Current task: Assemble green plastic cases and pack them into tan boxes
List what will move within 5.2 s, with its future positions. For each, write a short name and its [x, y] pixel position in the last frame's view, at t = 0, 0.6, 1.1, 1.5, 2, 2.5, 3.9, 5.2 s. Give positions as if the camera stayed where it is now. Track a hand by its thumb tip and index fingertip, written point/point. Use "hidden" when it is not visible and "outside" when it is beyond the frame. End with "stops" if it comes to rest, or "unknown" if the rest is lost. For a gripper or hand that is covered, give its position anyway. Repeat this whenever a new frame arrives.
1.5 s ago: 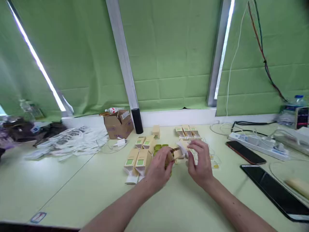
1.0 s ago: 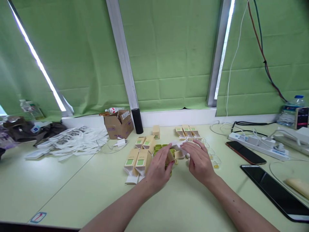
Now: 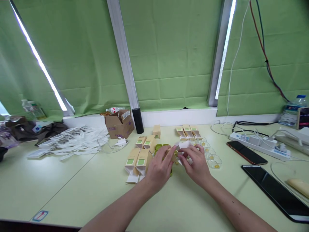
tan paper box: [175, 151] [172, 152] [169, 150] [169, 145] [162, 141] [160, 139] [177, 146] [176, 147]
green plastic case lid: [176, 153] [178, 152] [182, 149] [189, 150] [180, 173] [182, 178] stops
clear plastic case shell: hidden hidden [178, 152] [183, 152] [180, 181] [182, 186] stops
left hand: [169, 159]/[175, 146] [169, 159]/[177, 146] [166, 157]/[174, 144] [163, 153]/[165, 138] [160, 150]/[157, 137] [157, 144]/[157, 135] [173, 157]/[170, 145] [172, 158]/[171, 148]
right hand: [180, 154]/[179, 154] [183, 151]/[183, 154] [187, 146]/[187, 149] [191, 144]/[192, 147] [180, 167]/[181, 170] [184, 174]/[184, 176] [180, 150]/[178, 150] [177, 155]/[176, 151]

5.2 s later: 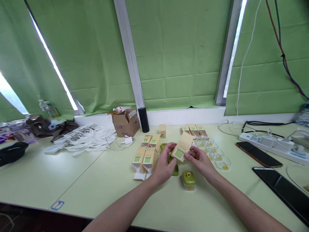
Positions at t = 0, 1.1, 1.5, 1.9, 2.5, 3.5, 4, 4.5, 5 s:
left hand: [179, 156]/[178, 147] [179, 155]/[177, 144] [178, 160]/[178, 144] [175, 162]/[178, 144] [177, 161]/[186, 153] [171, 157]/[182, 157] [175, 156]/[184, 158] [174, 154]/[176, 154] [173, 149]/[171, 144]
right hand: [184, 153]/[183, 149] [186, 151]/[184, 149] [187, 149]/[185, 150] [189, 148]/[186, 150] [192, 147]/[187, 150] [189, 149]/[185, 154] [188, 149]/[185, 154] [188, 149]/[187, 155] [190, 148]/[190, 154]

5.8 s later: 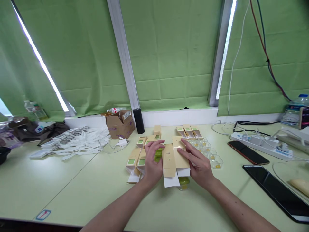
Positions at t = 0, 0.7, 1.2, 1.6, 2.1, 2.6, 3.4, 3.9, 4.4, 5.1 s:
tan paper box: [175, 160] [178, 156] [168, 126] [169, 130] [173, 133] stops
green plastic case lid: [183, 180] [183, 180] [183, 180] [183, 180] [183, 180] [183, 180] [184, 174] [175, 149] stops
clear plastic case shell: [183, 187] [183, 187] [183, 187] [183, 187] [183, 187] [183, 187] [184, 183] [178, 150] stops
left hand: [164, 153]/[164, 149] [167, 152]/[168, 152] [166, 130]/[163, 135] [170, 130]/[167, 130] [174, 132]/[170, 133] [173, 129]/[170, 129] [183, 184]/[188, 172] [177, 153]/[179, 149] [171, 149]/[173, 153] [172, 151]/[171, 148]
right hand: [187, 156]/[179, 149] [185, 155]/[180, 145] [187, 151]/[183, 152] [187, 152]/[183, 153] [186, 153]/[182, 154] [188, 151]/[184, 152] [194, 144]/[192, 142] [180, 160]/[179, 147] [182, 152]/[178, 149] [182, 152]/[177, 144]

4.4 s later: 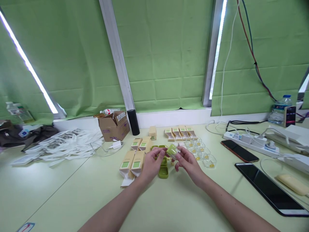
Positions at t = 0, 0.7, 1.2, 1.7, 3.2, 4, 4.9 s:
green plastic case lid: [171, 151] [170, 151] [170, 153] [172, 158] [156, 147] stops
clear plastic case shell: [175, 153] [174, 153] [175, 153] [176, 156] [178, 151] [201, 157] [200, 163]
left hand: [165, 151]/[168, 154] [166, 153]/[165, 150] [166, 154]/[167, 152] [166, 162]/[172, 164] [155, 145]/[152, 148] stops
right hand: [176, 154]/[173, 151] [176, 153]/[171, 146] [173, 160]/[174, 147] [175, 161]/[175, 152] [179, 155]/[184, 142] [200, 157]/[199, 160] [207, 165]/[203, 164]

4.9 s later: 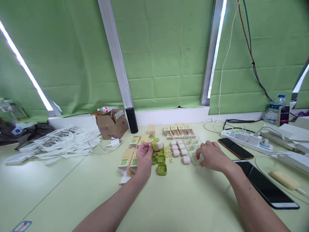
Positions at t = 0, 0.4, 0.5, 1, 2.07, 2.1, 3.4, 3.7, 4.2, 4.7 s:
green plastic case lid: [155, 144] [159, 148] [160, 148] [167, 152] [171, 150] [171, 150] [171, 153] [168, 150] stops
white plastic insert: [160, 145] [163, 147] [164, 148] [173, 153] [167, 151] [167, 151] [167, 153] [167, 152] [172, 152] [172, 154]
left hand: [155, 143]/[152, 146] [160, 147]/[155, 148] [162, 148]/[157, 149] [167, 151]/[162, 152] [171, 155]/[169, 147] [170, 155]/[169, 147] [168, 150]/[171, 148] [171, 151]/[166, 149] [171, 152]/[169, 146] [172, 153]/[171, 148]
right hand: [205, 162]/[200, 161] [182, 150]/[180, 144] [175, 154]/[174, 146] [168, 159]/[172, 150] [172, 156]/[174, 146] [171, 156]/[174, 146] [174, 154]/[171, 147] [172, 158]/[169, 148] [175, 156]/[168, 148] [173, 157]/[167, 149]

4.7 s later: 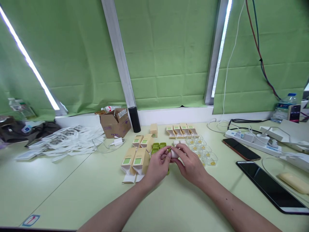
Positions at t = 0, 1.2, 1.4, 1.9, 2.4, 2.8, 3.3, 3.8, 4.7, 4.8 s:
green plastic case lid: [169, 151] [169, 154] [170, 152] [169, 150] [164, 145] [163, 145] [163, 145] [164, 145] stops
white plastic insert: [174, 153] [176, 153] [176, 151] [185, 143] [184, 142] [184, 145] [179, 155] [179, 158] stops
left hand: [174, 153]/[173, 148] [175, 159]/[173, 148] [175, 157]/[173, 149] [171, 154]/[169, 146] [165, 148]/[162, 141] [164, 148]/[161, 141] [164, 148]/[161, 141] [165, 149]/[162, 142] [166, 151]/[161, 141] [167, 153]/[163, 141]
right hand: [175, 157]/[170, 148] [177, 155]/[172, 148] [177, 153]/[173, 149] [191, 139]/[180, 143] [189, 142]/[183, 136] [182, 150]/[185, 140] [185, 160]/[174, 154] [188, 164]/[177, 156] [190, 146]/[186, 142] [188, 147]/[184, 144]

